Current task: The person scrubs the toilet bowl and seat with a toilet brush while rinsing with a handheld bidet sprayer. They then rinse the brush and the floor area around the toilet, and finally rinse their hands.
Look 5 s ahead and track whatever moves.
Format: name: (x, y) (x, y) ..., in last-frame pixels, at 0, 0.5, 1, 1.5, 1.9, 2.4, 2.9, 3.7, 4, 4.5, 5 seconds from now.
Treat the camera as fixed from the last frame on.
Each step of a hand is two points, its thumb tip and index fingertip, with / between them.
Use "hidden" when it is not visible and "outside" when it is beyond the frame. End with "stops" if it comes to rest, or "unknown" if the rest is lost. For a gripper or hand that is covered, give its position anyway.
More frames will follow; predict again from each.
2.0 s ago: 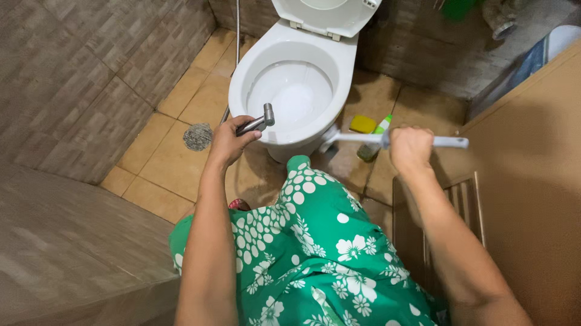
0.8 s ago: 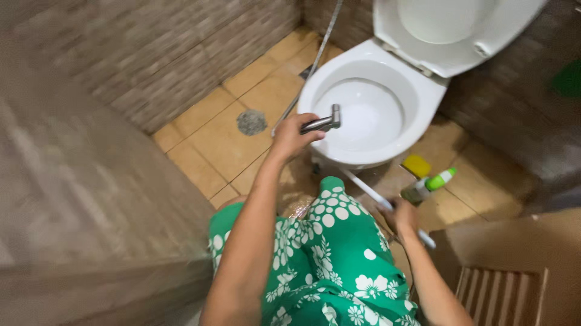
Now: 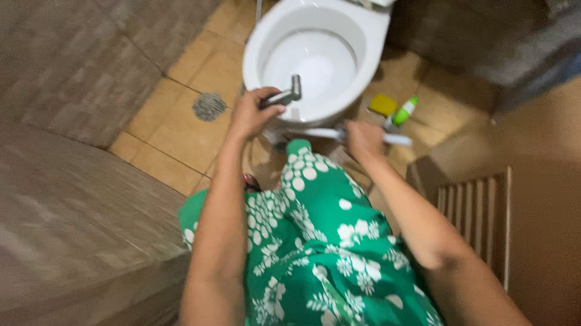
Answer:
chrome handheld bidet sprayer: (281, 97) (278, 101) (276, 90) (270, 95) (266, 91) (261, 82) (219, 66) (230, 92) (229, 94) (231, 62) (251, 13)
white toilet brush: (340, 135) (381, 154) (398, 122) (390, 113) (391, 116) (314, 132) (268, 84) (346, 66) (353, 88) (330, 65) (357, 61)
left hand: (283, 111)/(277, 95) (279, 115)/(274, 99) (278, 104)/(275, 89) (273, 109)/(271, 93) (269, 104)/(265, 89) (266, 96)/(257, 79) (231, 76)/(216, 64) (236, 88)/(230, 94) (234, 92)/(229, 97) (233, 61)/(232, 66) (254, 12)/(254, 20)
right hand: (351, 134)/(347, 131) (388, 163)/(389, 158) (402, 119)/(400, 119) (389, 113)/(387, 116) (396, 116)/(394, 118) (325, 133)/(324, 128) (271, 88)/(273, 86) (351, 72)/(353, 78) (363, 95)/(363, 101) (335, 69)/(335, 79) (363, 66)/(361, 77)

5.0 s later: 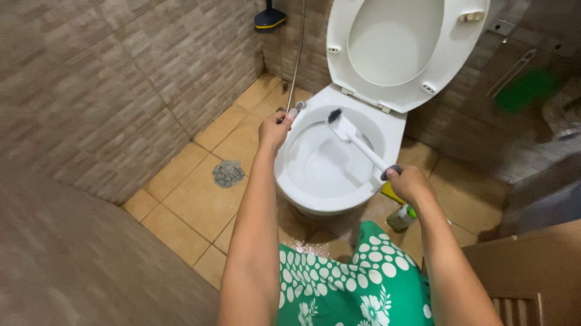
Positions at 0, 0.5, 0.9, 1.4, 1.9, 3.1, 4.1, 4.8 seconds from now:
chrome handheld bidet sprayer: (290, 115) (298, 102) (258, 119) (248, 132) (268, 117) (248, 143) (251, 186) (248, 188)
white toilet brush: (382, 165) (380, 165) (372, 163) (372, 139) (364, 122) (352, 130) (346, 139) (342, 142)
left hand: (293, 115)/(291, 120) (300, 103)/(300, 107) (256, 116)/(260, 124) (244, 122)/(252, 131) (264, 109)/(272, 114) (244, 134)/(254, 141) (251, 175)/(258, 183) (245, 181)/(253, 185)
right hand: (388, 170)/(385, 179) (387, 170)/(384, 178) (380, 170)/(384, 179) (381, 148)/(384, 159) (370, 131)/(372, 142) (360, 138)/(362, 147) (354, 145)/(356, 153) (349, 147)/(353, 157)

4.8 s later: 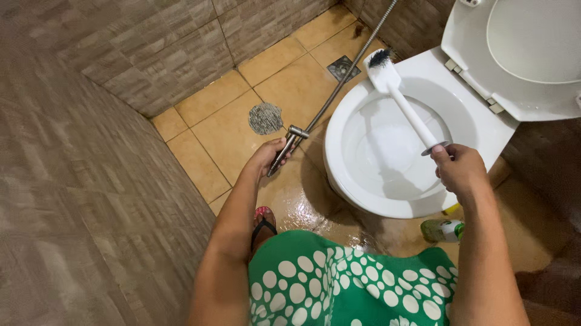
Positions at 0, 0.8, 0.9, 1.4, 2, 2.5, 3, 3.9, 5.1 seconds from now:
chrome handheld bidet sprayer: (286, 148) (297, 142) (300, 146) (312, 152) (337, 143) (390, 130) (429, 181) (352, 140) (310, 189)
white toilet brush: (427, 137) (439, 165) (448, 172) (466, 195) (479, 208) (501, 217) (505, 216) (478, 208) (453, 202)
left hand: (284, 139)/(292, 147) (294, 142)/(292, 146) (298, 144)/(298, 147) (313, 156)/(306, 156) (340, 148)/(328, 146) (395, 138)/(387, 127) (431, 185)/(419, 180) (361, 145)/(348, 133) (313, 178)/(310, 177)
right hand: (435, 147)/(433, 160) (448, 174)/(441, 183) (455, 182)/(449, 190) (475, 208)/(469, 215) (488, 219)/(475, 226) (511, 231)/(500, 240) (512, 232)/(501, 238) (486, 223)/(476, 232) (462, 213)/(452, 222)

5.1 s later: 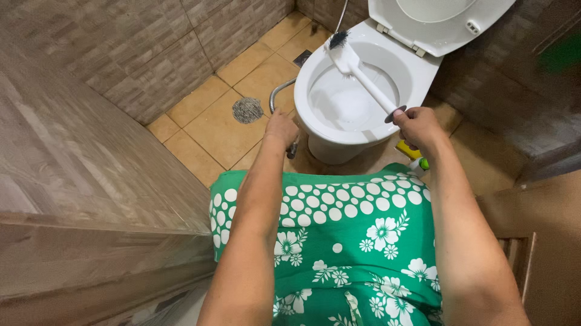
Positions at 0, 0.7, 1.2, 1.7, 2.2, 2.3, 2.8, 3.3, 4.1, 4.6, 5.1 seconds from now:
chrome handheld bidet sprayer: (289, 143) (302, 161) (337, 165) (364, 155) (383, 156) (385, 156) (386, 154) (357, 162) (294, 140) (287, 121) (272, 72)
white toilet brush: (388, 107) (392, 111) (399, 109) (406, 108) (409, 108) (409, 109) (412, 108) (415, 108) (395, 105) (387, 105) (390, 97)
left hand: (289, 132)/(287, 133) (307, 152)/(302, 152) (333, 161)/(332, 161) (363, 161)/(360, 153) (382, 161)/(381, 152) (383, 161)/(382, 154) (387, 160)/(384, 151) (359, 167)/(359, 160) (296, 126)/(293, 126) (285, 118)/(285, 117) (277, 78)/(271, 71)
right hand: (395, 112)/(392, 125) (398, 116)/(397, 130) (406, 117)/(403, 128) (412, 115)/(413, 127) (414, 115)/(415, 130) (414, 115)/(415, 129) (418, 113)/(418, 127) (421, 115)/(416, 126) (402, 111)/(403, 125) (393, 110)/(392, 123) (395, 104)/(393, 117)

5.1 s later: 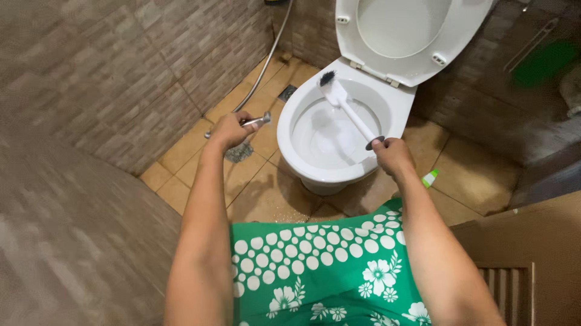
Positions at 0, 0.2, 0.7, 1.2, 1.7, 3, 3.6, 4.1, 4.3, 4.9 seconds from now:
chrome handheld bidet sprayer: (252, 122) (274, 107) (299, 92) (337, 102) (382, 134) (398, 133) (404, 122) (408, 117) stops
white toilet brush: (369, 135) (366, 136) (390, 102) (459, 121) (416, 163) (415, 168) (417, 164) (419, 164) (417, 164) (423, 165)
left hand: (257, 128)/(252, 121) (275, 113)/(271, 108) (301, 98)/(301, 95) (338, 111)/(335, 103) (384, 142)/(382, 134) (397, 137)/(397, 131) (404, 127)/(402, 122) (407, 122)/(405, 117) stops
right hand: (374, 141)/(375, 153) (371, 142)/(373, 152) (389, 130)/(395, 126) (439, 142)/(439, 148) (417, 164)/(404, 170) (421, 175)/(407, 180) (415, 169)/(405, 180) (415, 170)/(409, 183) (411, 173)/(408, 183) (418, 176)/(427, 179)

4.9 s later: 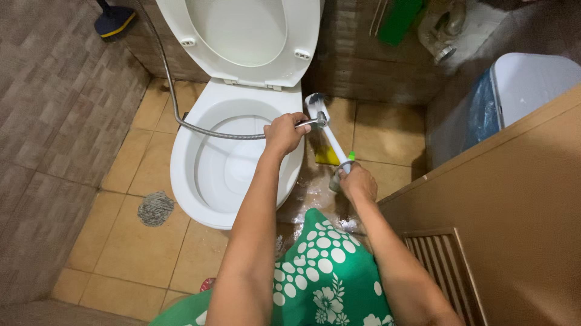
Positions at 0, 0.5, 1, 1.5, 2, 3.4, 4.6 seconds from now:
chrome handheld bidet sprayer: (309, 122) (314, 131) (314, 134) (307, 126) (313, 129) (314, 126) (311, 107)
white toilet brush: (341, 158) (351, 151) (351, 145) (356, 148) (349, 137) (324, 112) (348, 44)
left hand: (309, 128)/(306, 123) (318, 139)/(313, 130) (316, 138)/(313, 133) (308, 132)/(305, 126) (316, 134)/(312, 127) (316, 133)/(313, 123) (313, 113)/(308, 104)
right hand: (340, 171)/(350, 169) (361, 160)/(364, 155) (360, 152)/(363, 149) (360, 160)/(369, 154) (350, 151)/(356, 145) (328, 100)/(321, 101) (342, 20)/(358, 19)

